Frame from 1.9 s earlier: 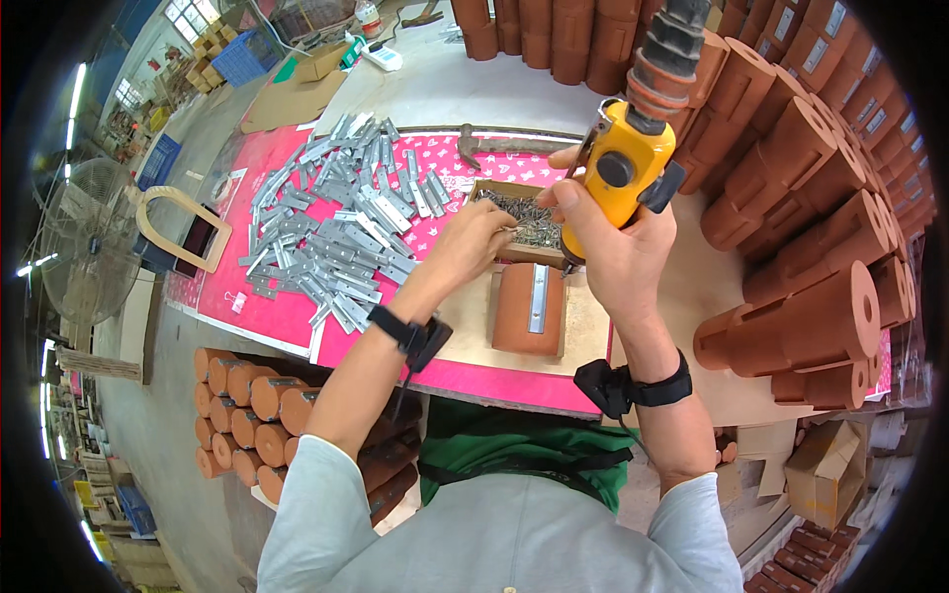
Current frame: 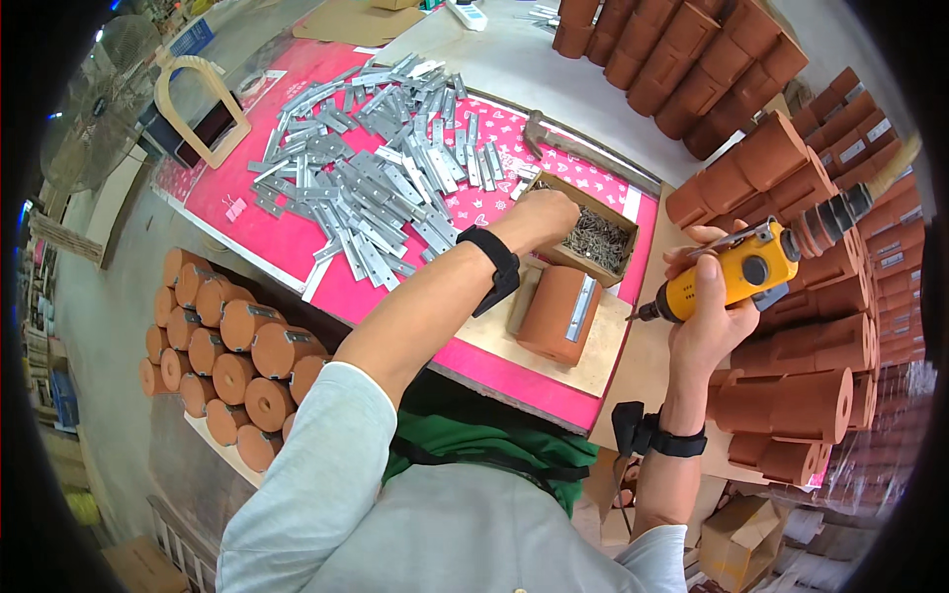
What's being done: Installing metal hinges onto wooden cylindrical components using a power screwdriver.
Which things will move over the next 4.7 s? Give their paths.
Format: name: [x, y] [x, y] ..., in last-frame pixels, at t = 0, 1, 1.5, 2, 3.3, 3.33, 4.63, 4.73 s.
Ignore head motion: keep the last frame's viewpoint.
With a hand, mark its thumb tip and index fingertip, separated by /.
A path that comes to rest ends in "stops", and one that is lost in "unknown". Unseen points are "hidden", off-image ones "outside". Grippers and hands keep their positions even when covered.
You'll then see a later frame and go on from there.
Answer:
yellow power screwdriver: [741, 271] [720, 250] [722, 251] [736, 252] [699, 260] [698, 260] [694, 286] [695, 285]
left hand: [550, 223]/[553, 221] [558, 215]/[549, 207] [548, 225]/[553, 219] [560, 312]/[583, 292] [560, 317]/[584, 295] [560, 317]/[584, 295] [555, 364]/[594, 273] [552, 363]/[595, 273]
right hand: [703, 257]/[725, 225] [674, 251]/[692, 234] [674, 252]/[693, 229] [684, 245]/[700, 212] [643, 261]/[663, 232] [642, 262]/[663, 232] [621, 278]/[656, 252] [621, 279]/[653, 257]

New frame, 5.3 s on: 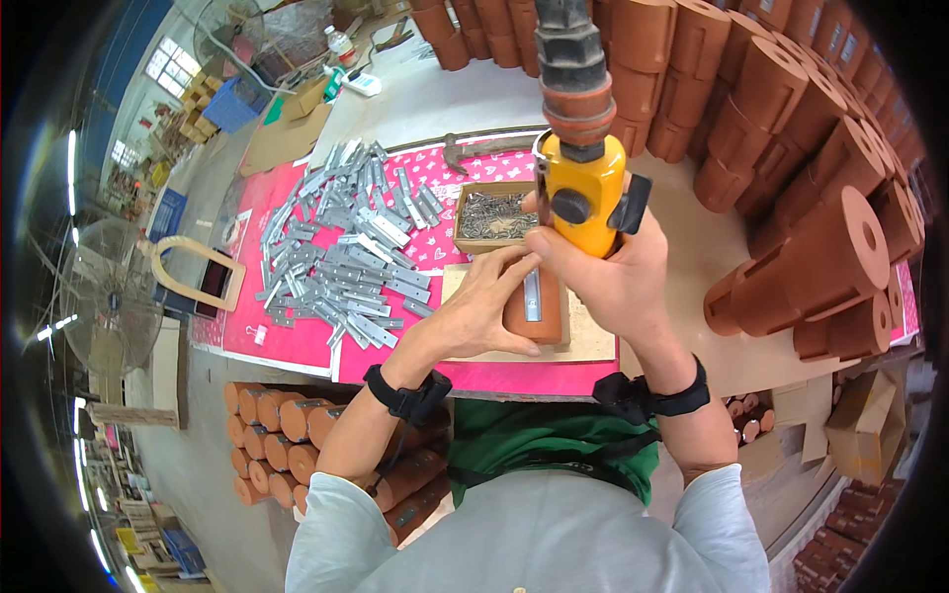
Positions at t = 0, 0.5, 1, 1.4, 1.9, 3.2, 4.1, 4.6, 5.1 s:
yellow power screwdriver: [580, 190] [649, 207] [667, 198] [635, 186] hidden [607, 214] [783, 360] [789, 359] [664, 255]
brown wooden cylinder: [534, 302] [534, 288] [281, 500] [288, 558] [331, 496] hidden hidden hidden hidden
brown wooden cylinder: [835, 249] [835, 249] [835, 249] [835, 249] [835, 249] [835, 249] [835, 249] [744, 166] [529, 295]
metal hinge plate: [532, 292] [572, 269] [354, 504] [301, 551] hidden hidden hidden hidden hidden
left hand: [538, 353]/[540, 252] [479, 283]/[500, 239] [276, 476]/[291, 405] [286, 579]/[294, 555] [328, 495]/[344, 485] [291, 536]/[292, 530] [798, 312]/[793, 186] [741, 200]/[681, 94] [528, 289]/[495, 260]
right hand: [536, 240]/[552, 179] [602, 242]/[626, 179] [637, 204]/[629, 181] [597, 197]/[601, 186] [576, 204]/[574, 208] [569, 221]/[568, 217] [722, 387]/[757, 329] [720, 389]/[759, 307] [607, 291]/[627, 224]

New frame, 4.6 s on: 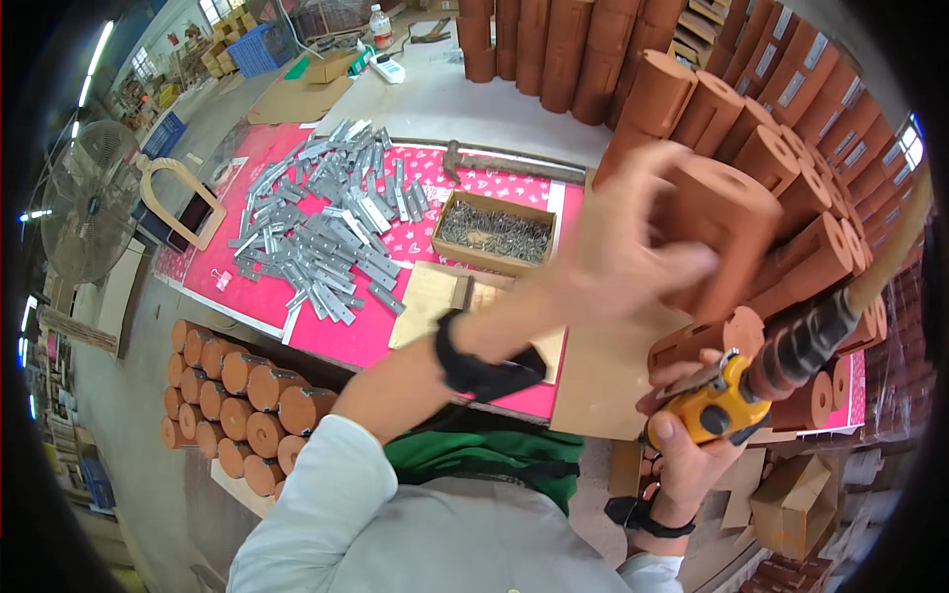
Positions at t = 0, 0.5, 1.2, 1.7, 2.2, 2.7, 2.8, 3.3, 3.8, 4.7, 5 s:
yellow power screwdriver: [718, 406] [621, 296] [626, 300] [670, 283] [658, 278] [641, 285] [642, 286] [643, 289] [639, 290] [663, 288] [662, 287]
brown wooden cylinder: [712, 234] [489, 307] stops
metal hinge plate: hidden hidden hidden [387, 246] [377, 230] [476, 308] [480, 312] [482, 302] [483, 321] hidden hidden
left hand: [701, 262]/[673, 162] [490, 302]/[464, 269] [428, 273]/[432, 252] [387, 257]/[387, 248] [370, 221]/[369, 215] [465, 356]/[475, 346] [467, 366]/[478, 355] [483, 351]/[488, 311] [482, 368]/[485, 323] [562, 290]/[566, 280] [578, 292]/[573, 285]
right hand: [649, 420]/[697, 357] [563, 316]/[595, 262] [574, 313]/[606, 265] [618, 287]/[641, 259] [604, 287]/[630, 256] [590, 293]/[611, 261] [590, 295]/[612, 263] [592, 296]/[631, 248] [589, 301]/[610, 275] [611, 295]/[648, 248] [612, 300]/[643, 260]

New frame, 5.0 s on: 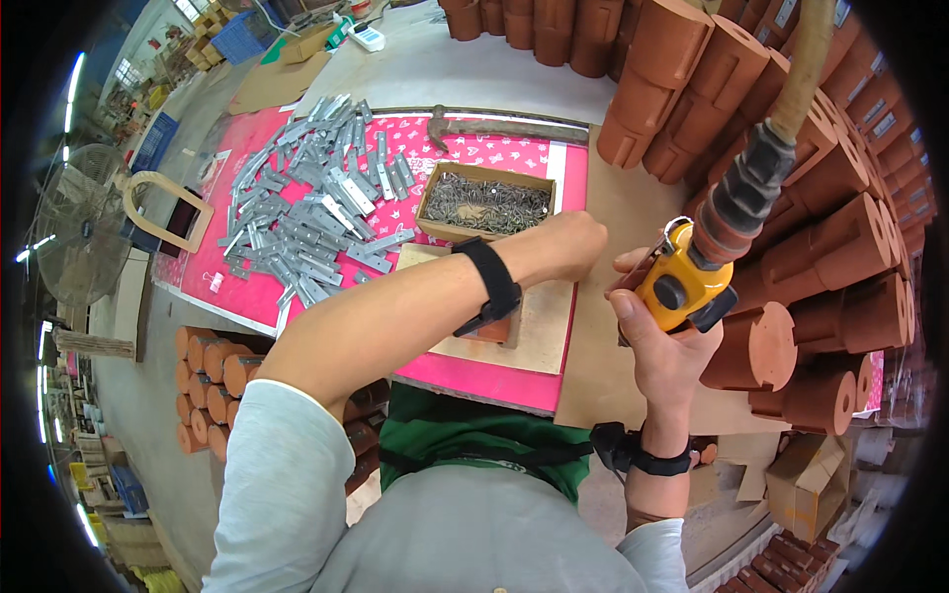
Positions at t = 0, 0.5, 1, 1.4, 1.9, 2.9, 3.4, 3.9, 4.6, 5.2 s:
yellow power screwdriver: [679, 282] [682, 287] [685, 288] [683, 285] [672, 259] [531, 146] [527, 150] [512, 214] [503, 225] [504, 237]
brown wooden cylinder: [489, 325] [489, 325] [489, 325] [489, 325] [489, 325] [489, 325] [489, 325] [489, 325] [471, 313] [465, 308]
small screw: hidden hidden hidden hidden hidden [484, 281] [479, 282] [479, 312] hidden hidden
left hand: [585, 267]/[579, 258] [586, 250]/[588, 244] [580, 255]/[582, 244] [593, 265]/[589, 245] [518, 215]/[518, 204] [482, 288]/[490, 248] [485, 292]/[484, 257] [472, 318]/[482, 288] [484, 352]/[500, 271] [484, 349]/[492, 258]
right hand: [617, 298]/[656, 246] [616, 303]/[647, 265] [625, 303]/[658, 255] [618, 304]/[660, 246] [604, 274]/[639, 230] [456, 170]/[481, 141] [458, 174]/[479, 141] [439, 247]/[464, 189] [432, 253]/[441, 222] [425, 265]/[444, 220]

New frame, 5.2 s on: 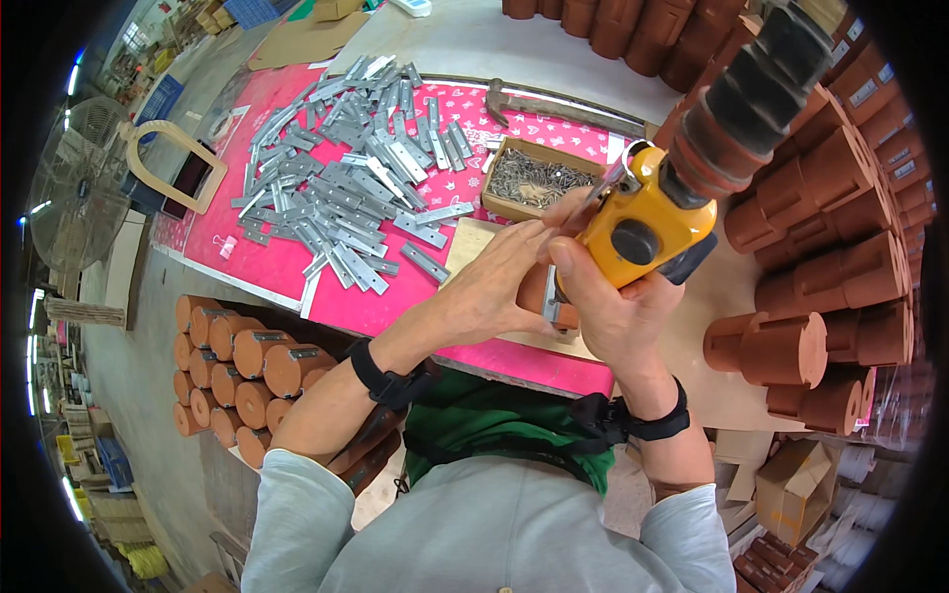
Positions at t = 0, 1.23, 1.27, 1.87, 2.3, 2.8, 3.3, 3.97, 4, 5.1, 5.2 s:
yellow power screwdriver: [647, 225] [736, 227] [737, 227] [722, 222] [718, 208] [706, 142] [673, 138] [642, 146] [642, 147] [642, 167] [642, 168]
small screw: hidden hidden hidden hidden [540, 179] [557, 253] [559, 260] [558, 259] [558, 260] hidden hidden
left hand: [549, 334]/[563, 241] [536, 191]/[538, 182] [535, 193]/[537, 184] [542, 204]/[544, 196] [538, 181]/[534, 176] [544, 263]/[555, 248] [553, 268]/[566, 235] [548, 263]/[558, 236] [547, 264]/[557, 237] [560, 322]/[568, 223] [561, 321]/[567, 221]
right hand: [554, 242]/[582, 198] [664, 232]/[696, 195] [665, 233]/[696, 197] [652, 231]/[688, 190] [652, 212]/[686, 178] [643, 148]/[652, 113] [609, 145]/[617, 119] [579, 160]/[595, 136] [577, 162]/[594, 138] [570, 182]/[579, 156] [572, 182]/[577, 166]

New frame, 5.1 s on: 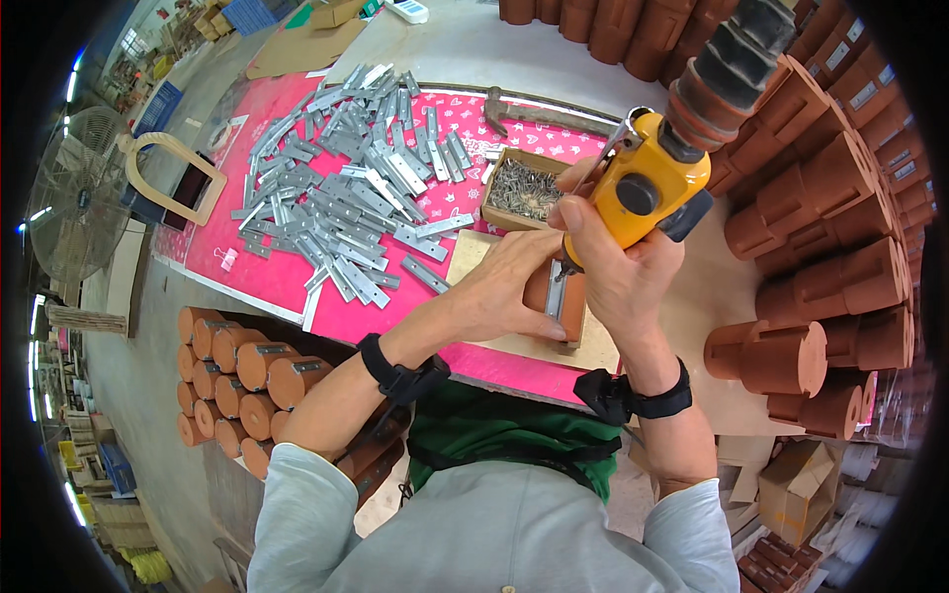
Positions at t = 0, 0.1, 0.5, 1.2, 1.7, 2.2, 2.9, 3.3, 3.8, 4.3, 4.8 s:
yellow power screwdriver: [642, 184] [642, 185] [634, 191] [719, 259] [704, 249] [690, 241] [696, 245] [689, 245] [684, 244] stops
metal hinge plate: [445, 225] [445, 225] [445, 225] [445, 225] [445, 225] [445, 225] [505, 257] [557, 305] [552, 324] [555, 324] [558, 300]
left hand: [561, 334]/[568, 235] [562, 333]/[567, 233] [558, 333]/[561, 238] [574, 338]/[600, 276] [525, 337]/[557, 256] [514, 299]/[529, 237] [498, 263]/[500, 247] [539, 359]/[541, 347] [541, 362]/[551, 337] [542, 364]/[553, 331] [547, 337]/[546, 272]
right hand: [569, 201]/[579, 174] [571, 200]/[577, 183] [565, 209]/[573, 186] [657, 266]/[693, 225] [645, 264]/[677, 223] [629, 252]/[659, 214] [635, 258]/[667, 220] [626, 262]/[656, 226] [623, 258]/[653, 223] stops

